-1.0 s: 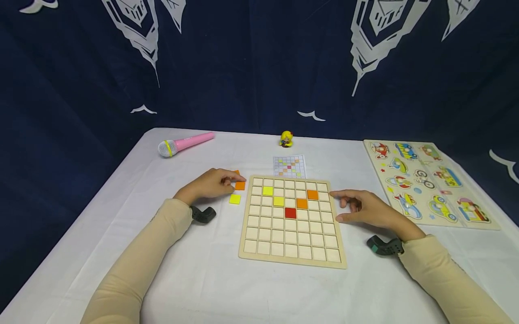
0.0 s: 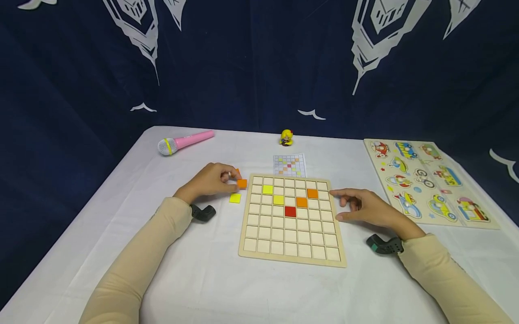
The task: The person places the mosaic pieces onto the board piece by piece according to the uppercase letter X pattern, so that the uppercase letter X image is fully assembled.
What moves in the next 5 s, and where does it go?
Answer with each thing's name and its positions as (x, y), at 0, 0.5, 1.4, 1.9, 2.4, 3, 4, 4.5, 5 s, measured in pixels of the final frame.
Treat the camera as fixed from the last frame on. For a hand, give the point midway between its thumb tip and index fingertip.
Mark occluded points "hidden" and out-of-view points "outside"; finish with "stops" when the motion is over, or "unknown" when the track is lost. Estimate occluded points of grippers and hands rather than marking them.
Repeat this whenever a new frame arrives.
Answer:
orange square mosaic tile: (242, 184) (254, 190) (276, 216) (278, 221) stops
left hand: (245, 185) (257, 192) (278, 217) (279, 222) (280, 223) (279, 219) (240, 196) stops

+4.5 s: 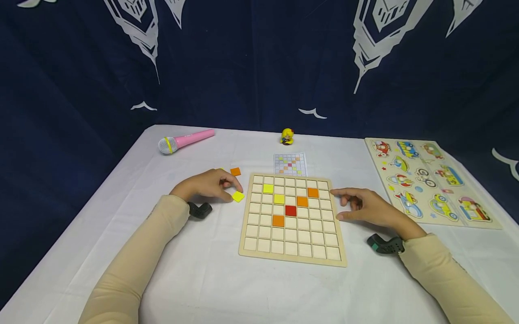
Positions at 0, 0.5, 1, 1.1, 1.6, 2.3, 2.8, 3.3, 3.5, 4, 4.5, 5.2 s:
yellow square mosaic tile: (238, 196) (241, 194) (255, 191) (259, 192) (280, 205) (305, 217) (304, 222) stops
left hand: (241, 197) (243, 196) (258, 193) (261, 194) (282, 208) (308, 220) (307, 223) (306, 224) (304, 217) (290, 198) (259, 166) (239, 169)

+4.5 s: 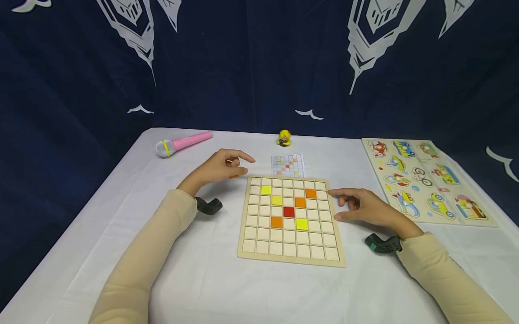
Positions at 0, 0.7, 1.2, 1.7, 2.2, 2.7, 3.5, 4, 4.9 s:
orange square mosaic tile: (233, 173) (233, 173) (237, 178) (244, 182) (258, 198) (262, 221) (263, 232) stops
left hand: (256, 167) (236, 171) (240, 179) (247, 183) (261, 201) (264, 222) (264, 234) (265, 234) (225, 170)

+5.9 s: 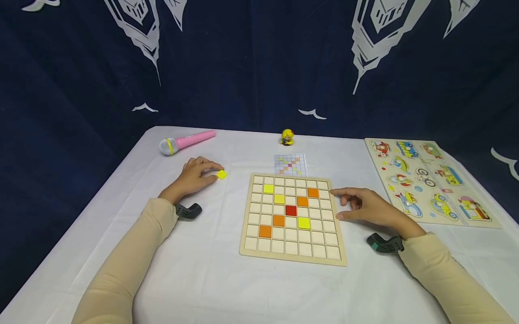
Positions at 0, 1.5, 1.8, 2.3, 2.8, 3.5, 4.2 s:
yellow square mosaic tile: (221, 175) (248, 180) (259, 187) (280, 204) (308, 226) (319, 238) (319, 237)
left hand: (224, 173) (249, 182) (260, 189) (280, 206) (307, 227) (320, 237) (319, 237)

